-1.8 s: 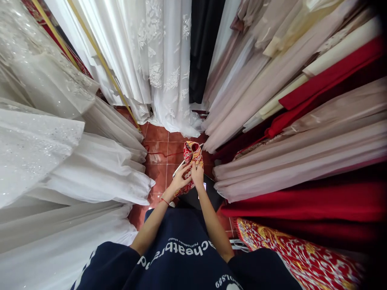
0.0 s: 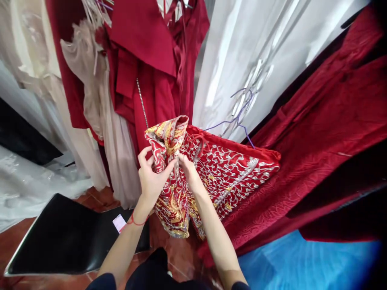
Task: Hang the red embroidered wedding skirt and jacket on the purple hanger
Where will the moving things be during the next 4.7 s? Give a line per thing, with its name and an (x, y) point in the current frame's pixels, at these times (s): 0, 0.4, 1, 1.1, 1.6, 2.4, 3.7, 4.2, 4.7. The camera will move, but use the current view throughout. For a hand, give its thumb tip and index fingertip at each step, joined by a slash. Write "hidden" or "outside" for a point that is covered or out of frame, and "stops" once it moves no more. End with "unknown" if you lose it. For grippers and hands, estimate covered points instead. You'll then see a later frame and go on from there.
red and gold embroidered jacket: (169, 173) (162, 160) (176, 140) (176, 143) (198, 121) (204, 124) (190, 128) (220, 132) (212, 127)
red embroidered skirt: (224, 177) (224, 177) (222, 178) (220, 179) (207, 175) stops
left hand: (175, 161)/(154, 147) (175, 127)/(160, 114) (193, 101)/(193, 94) (195, 104)/(195, 98) (198, 108)/(199, 105) (204, 111)/(203, 113) (218, 108)/(205, 109) (221, 138)/(210, 136) (200, 119)/(199, 124)
right hand: (181, 155)/(169, 153) (184, 125)/(165, 122) (190, 130)/(194, 130) (189, 133)/(194, 133) (221, 126)/(220, 128) (229, 132)/(228, 140) (226, 137)/(230, 141) (229, 126)/(235, 136) (234, 130)/(235, 136)

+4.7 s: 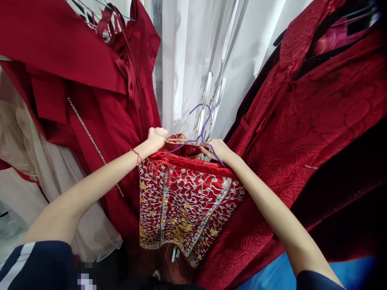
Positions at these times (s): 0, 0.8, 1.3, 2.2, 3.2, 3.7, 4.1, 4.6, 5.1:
red and gold embroidered jacket: (178, 145) (191, 153) (187, 154) (190, 151) (197, 153) (197, 153) (193, 153) (197, 151) (197, 147)
left hand: (164, 138)/(164, 143) (197, 159)/(191, 159) (182, 155)/(179, 151) (176, 140)/(175, 137) (197, 141)/(184, 147) (196, 141)/(188, 146) (196, 140)/(188, 144) (194, 141)/(184, 142) (171, 137)/(166, 135)
right hand: (201, 147)/(203, 152) (200, 147)/(204, 154) (193, 150)/(198, 157) (203, 148)/(210, 152) (209, 141)/(210, 144) (206, 151)/(209, 153) (207, 172)/(211, 172) (220, 135)/(221, 144) (233, 127)/(227, 125)

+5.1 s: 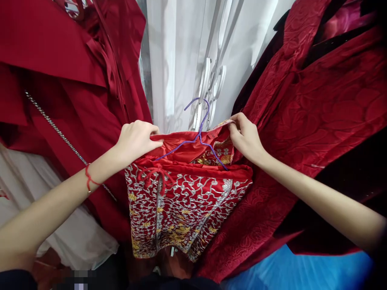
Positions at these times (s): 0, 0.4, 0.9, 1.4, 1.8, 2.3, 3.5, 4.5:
red and gold embroidered jacket: (193, 147) (190, 145) (174, 148) (147, 148) (150, 162) (156, 182) (158, 195) (151, 185)
left hand: (163, 137)/(157, 135) (152, 133)/(154, 129) (138, 130)/(142, 131) (120, 134)/(121, 128) (117, 183)/(120, 175) (186, 193)/(187, 195) (182, 146)/(171, 154) (174, 142)/(162, 147)
right hand: (232, 123)/(225, 121) (241, 139)/(235, 130) (235, 138)/(229, 134) (212, 141)/(206, 141) (208, 136)/(204, 135) (210, 136)/(206, 135) (207, 162)/(212, 161) (249, 164)/(242, 161)

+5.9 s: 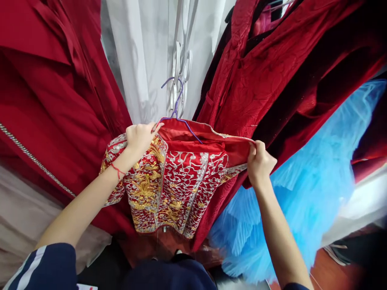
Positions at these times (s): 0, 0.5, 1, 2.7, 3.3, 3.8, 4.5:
red and gold embroidered jacket: (157, 165) (162, 162) (169, 145) (183, 149) (183, 145) (184, 152) (178, 157)
red embroidered skirt: (184, 187) (184, 187) (189, 187) (191, 190) (194, 187) (173, 182) (173, 182)
left hand: (159, 122)/(150, 129) (160, 124)/(152, 131) (204, 159)/(207, 151) (201, 154)/(204, 149) (192, 149)/(188, 127) (193, 139)/(193, 115) (188, 141)/(192, 117)
right hand: (251, 140)/(249, 144) (258, 151)/(255, 147) (256, 142)/(253, 141) (269, 177)/(265, 175) (270, 164)/(266, 165) (241, 193)/(240, 191) (187, 180)/(185, 174)

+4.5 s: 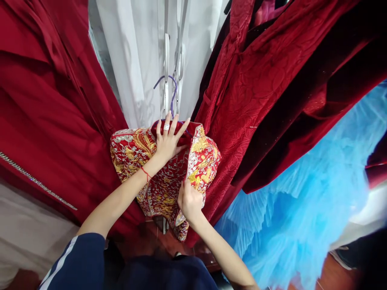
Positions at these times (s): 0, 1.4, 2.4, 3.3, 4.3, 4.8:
red and gold embroidered jacket: (172, 163) (172, 165) (171, 164) (163, 164) (166, 167) (165, 168)
left hand: (184, 145)/(187, 120) (164, 138)/(182, 117) (119, 136)/(128, 140) (123, 167)/(107, 161) (170, 215)/(169, 213) (188, 207)/(189, 205)
right hand: (182, 188)/(180, 180) (169, 191)/(170, 192) (213, 179)/(223, 168) (206, 163)/(215, 155) (205, 145)/(211, 144) (203, 149)/(209, 147)

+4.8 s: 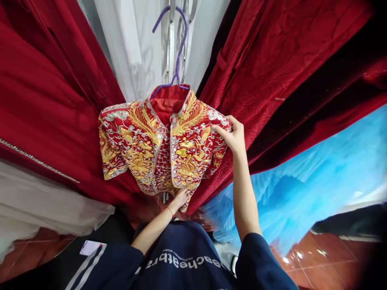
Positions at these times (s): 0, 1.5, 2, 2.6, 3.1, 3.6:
red and gold embroidered jacket: (166, 147) (175, 146) (173, 148) (170, 145) (164, 146) (170, 147)
left hand: (188, 184)/(190, 182) (134, 151)/(137, 149) (107, 155)/(126, 151) (108, 153)/(102, 149) (95, 151)/(90, 151) (115, 162)/(120, 163)
right hand: (212, 126)/(218, 125) (220, 176)/(213, 175) (242, 183)/(248, 186) (242, 170)/(244, 173) (153, 152)/(162, 161) (161, 147)/(167, 153)

